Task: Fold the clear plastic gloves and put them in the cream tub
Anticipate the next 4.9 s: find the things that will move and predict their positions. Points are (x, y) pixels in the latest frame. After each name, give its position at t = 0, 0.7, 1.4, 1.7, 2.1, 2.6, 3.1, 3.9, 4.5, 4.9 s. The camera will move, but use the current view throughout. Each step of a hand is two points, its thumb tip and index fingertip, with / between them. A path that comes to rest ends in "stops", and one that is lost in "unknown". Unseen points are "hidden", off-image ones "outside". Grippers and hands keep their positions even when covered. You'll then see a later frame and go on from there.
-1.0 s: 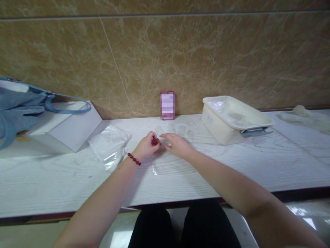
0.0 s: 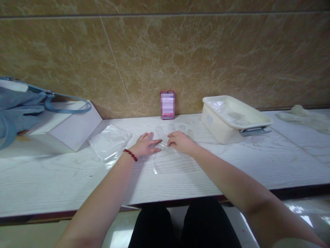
right hand: (172, 144)/(168, 146) (177, 141)/(172, 144) (189, 136)/(191, 134) (192, 132)/(191, 134) (186, 128)/(189, 126) (181, 126)/(180, 126) (178, 129)/(175, 124) (176, 128)/(169, 128) (190, 153)/(185, 152) (194, 170)/(187, 167)

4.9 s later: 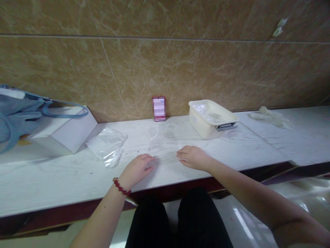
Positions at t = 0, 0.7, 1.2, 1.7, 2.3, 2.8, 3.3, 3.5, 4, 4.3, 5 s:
clear plastic glove: (165, 146) (167, 145) (167, 145) (167, 153) (168, 145) (163, 138) (162, 138) (163, 138) (166, 138) stops
left hand: (153, 167)/(156, 160) (149, 163)/(154, 157) (154, 158)/(155, 159) (153, 175)/(155, 170) (154, 154)/(154, 154) (153, 136)/(152, 138) (152, 136)/(152, 136) (152, 136)/(150, 133) (165, 142)/(165, 136) unknown
right hand: (181, 160)/(176, 159) (182, 158)/(178, 158) (180, 166)/(175, 150) (183, 166)/(179, 165) (181, 152)/(179, 152) (175, 135)/(176, 135) (174, 134)/(175, 135) (174, 134)/(175, 134) (174, 135)/(175, 133) (181, 144)/(173, 139) (172, 135)/(171, 131)

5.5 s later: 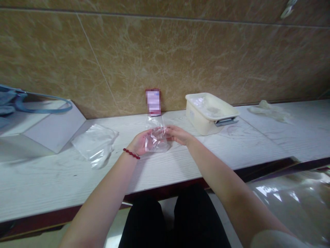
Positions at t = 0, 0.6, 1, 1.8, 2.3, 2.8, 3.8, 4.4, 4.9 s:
clear plastic glove: (157, 136) (159, 136) (160, 135) (160, 131) (159, 130) (158, 132) (205, 100) (210, 108) (211, 107)
left hand: (153, 130)/(161, 127) (152, 131)/(156, 125) (152, 134)/(153, 126) (154, 133)/(151, 128) (154, 136)/(152, 126) (155, 138)/(154, 125) (198, 104)/(197, 94) (206, 112)/(204, 107) (207, 115)/(202, 108)
right hand: (165, 130)/(162, 130) (165, 130)/(165, 131) (166, 131)/(166, 128) (166, 132)/(166, 122) (168, 125)/(167, 124) (167, 127)/(168, 128) (215, 93)/(217, 94) (220, 107)/(220, 106) (222, 106)/(222, 99)

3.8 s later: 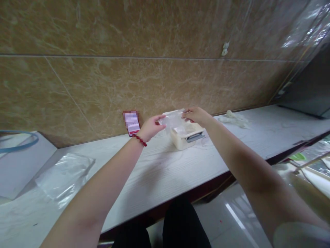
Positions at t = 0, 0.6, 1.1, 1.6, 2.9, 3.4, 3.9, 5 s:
clear plastic glove: (174, 121) (183, 124) stops
clear plastic glove: hidden hidden hidden hidden hidden hidden (66, 175) (38, 197)
left hand: (167, 127)/(166, 117) (179, 130)/(178, 124) (180, 132)/(176, 125) (175, 122)/(173, 124) (45, 219)/(46, 203) (82, 172)/(77, 170) (79, 171)/(83, 173) (2, 213)/outside
right hand: (181, 116)/(182, 116) (191, 123)/(192, 122) (192, 122)/(192, 116) (197, 115)/(195, 116) (153, 158)/(151, 157) stops

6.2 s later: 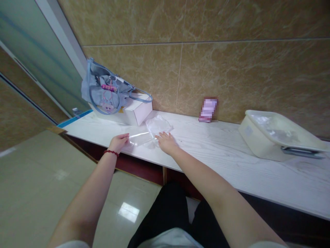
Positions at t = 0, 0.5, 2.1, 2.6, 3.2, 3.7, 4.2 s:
clear plastic glove: (141, 137) (139, 137) (137, 141) (132, 130) (125, 112) (173, 124) (202, 123)
right hand: (159, 141)/(156, 136) (159, 142)/(156, 137) (149, 137)/(148, 137) (157, 137)/(157, 137) (166, 129)/(166, 121) (187, 109)/(184, 102) unknown

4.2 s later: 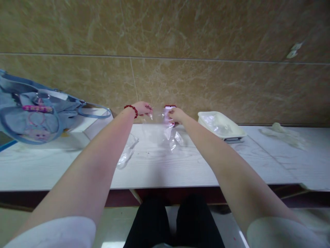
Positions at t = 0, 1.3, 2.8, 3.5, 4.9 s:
clear plastic glove: (162, 132) (174, 150) (168, 147) (168, 146) (171, 140)
left hand: (153, 112)/(153, 111) (166, 162)/(167, 158) (162, 134)/(162, 133) (158, 135)/(159, 129) (170, 134)/(171, 133)

